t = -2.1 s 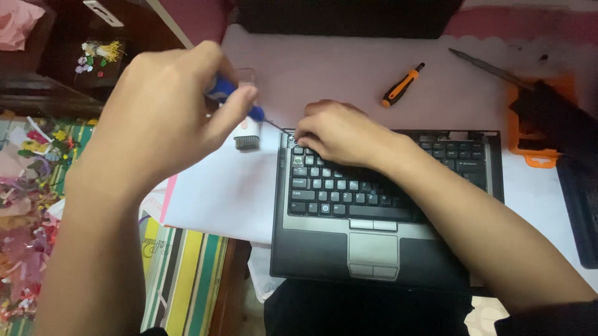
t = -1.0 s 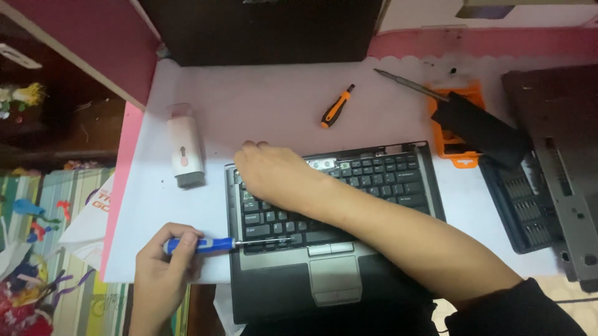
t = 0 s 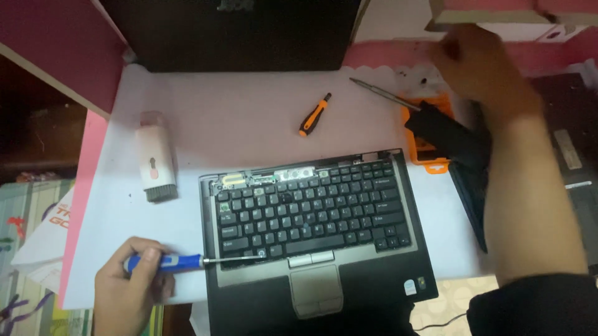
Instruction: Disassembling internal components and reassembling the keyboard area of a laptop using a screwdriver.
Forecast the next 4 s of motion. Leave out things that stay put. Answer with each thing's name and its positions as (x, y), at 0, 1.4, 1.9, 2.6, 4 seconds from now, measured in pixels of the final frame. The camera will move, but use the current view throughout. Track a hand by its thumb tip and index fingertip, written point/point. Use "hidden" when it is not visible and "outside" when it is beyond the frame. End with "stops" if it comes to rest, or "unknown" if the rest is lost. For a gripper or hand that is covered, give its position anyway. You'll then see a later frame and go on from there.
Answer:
blue-handled screwdriver: (185, 262) (374, 148) hidden hidden hidden
left hand: (157, 247)/(167, 258) (343, 150)/(357, 148) (379, 138)/(387, 145) (410, 124)/(409, 108) (406, 105)/(411, 115)
right hand: (432, 49)/(442, 65) (393, 203)/(389, 181) (395, 206)/(391, 185) (392, 152)/(410, 157) (383, 160)/(377, 166)

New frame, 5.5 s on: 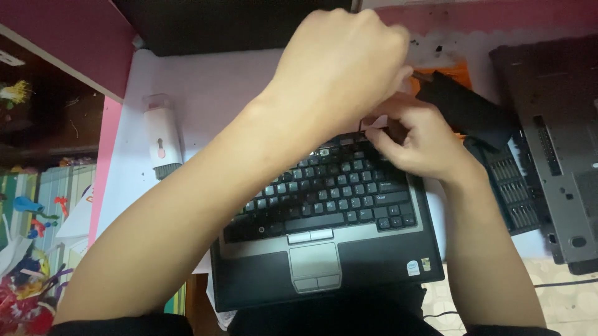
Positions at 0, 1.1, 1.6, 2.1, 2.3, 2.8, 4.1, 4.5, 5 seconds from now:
blue-handled screwdriver: (361, 124) hidden hidden hidden hidden hidden hidden (357, 109) (165, 261)
left hand: (399, 68)/(377, 63) (390, 72)/(374, 73) (401, 78)/(380, 74) (445, 115)/(418, 83) (410, 94)/(412, 81) (385, 87)/(407, 79) (389, 76)/(399, 74) (365, 66)/(360, 52) (153, 200)/(158, 214)
right hand: (369, 131)/(363, 122) (370, 133)/(364, 127) (369, 134)/(365, 127) (356, 131)/(365, 127) (363, 132)/(371, 130) (381, 133)/(385, 139) (374, 127)/(379, 132) (369, 134)/(367, 124) (390, 211)/(395, 172)

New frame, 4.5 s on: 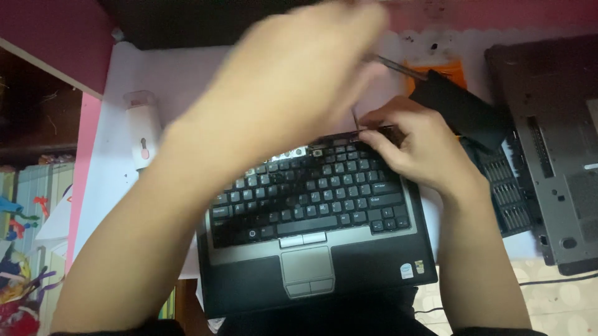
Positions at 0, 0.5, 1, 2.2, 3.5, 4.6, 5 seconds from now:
blue-handled screwdriver: (354, 114) (152, 272) (154, 238) (162, 220) stops
laptop base with keyboard: (312, 221) (312, 221) (305, 218) (300, 226) stops
left hand: (363, 68)/(357, 52) (137, 205)/(143, 220) (135, 198)/(127, 211) (315, 148)/(312, 147) (353, 130)/(349, 134) (351, 132)/(353, 140) (361, 141)/(359, 139)
right hand: (365, 136)/(362, 126) (386, 216)/(391, 175) (343, 163)/(355, 134) (363, 129)/(367, 137) (367, 129)/(377, 136) (376, 136)/(366, 150) (378, 138)/(367, 153)

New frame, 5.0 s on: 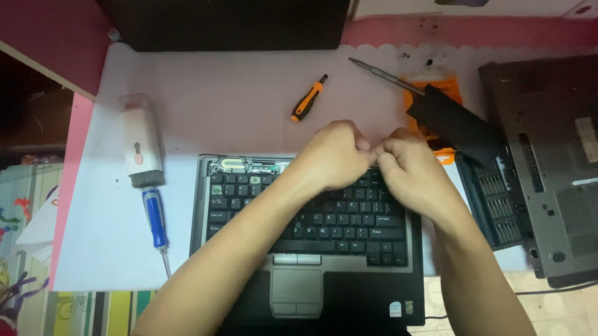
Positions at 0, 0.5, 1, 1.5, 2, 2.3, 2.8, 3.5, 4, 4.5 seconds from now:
laptop base with keyboard: (305, 242) (305, 242) (305, 242) (305, 242) (298, 235) (296, 229) (292, 223) stops
left hand: (368, 155)/(365, 152) (354, 163)/(357, 150) (358, 162)/(360, 150) (356, 159)/(361, 150) (349, 149)/(347, 139) (347, 152)/(338, 133) (339, 236)/(307, 141) (337, 212)/(306, 143) (261, 249)/(250, 203) (201, 259)/(216, 213)
right hand: (382, 152)/(371, 166) (380, 173)/(374, 164) (370, 171)/(373, 170) (363, 172)/(375, 164) (412, 55)/(423, 68) (430, 96)/(432, 106) (369, 228)/(399, 180) (370, 220)/(400, 191) (359, 216)/(381, 204) (381, 243)/(385, 204)

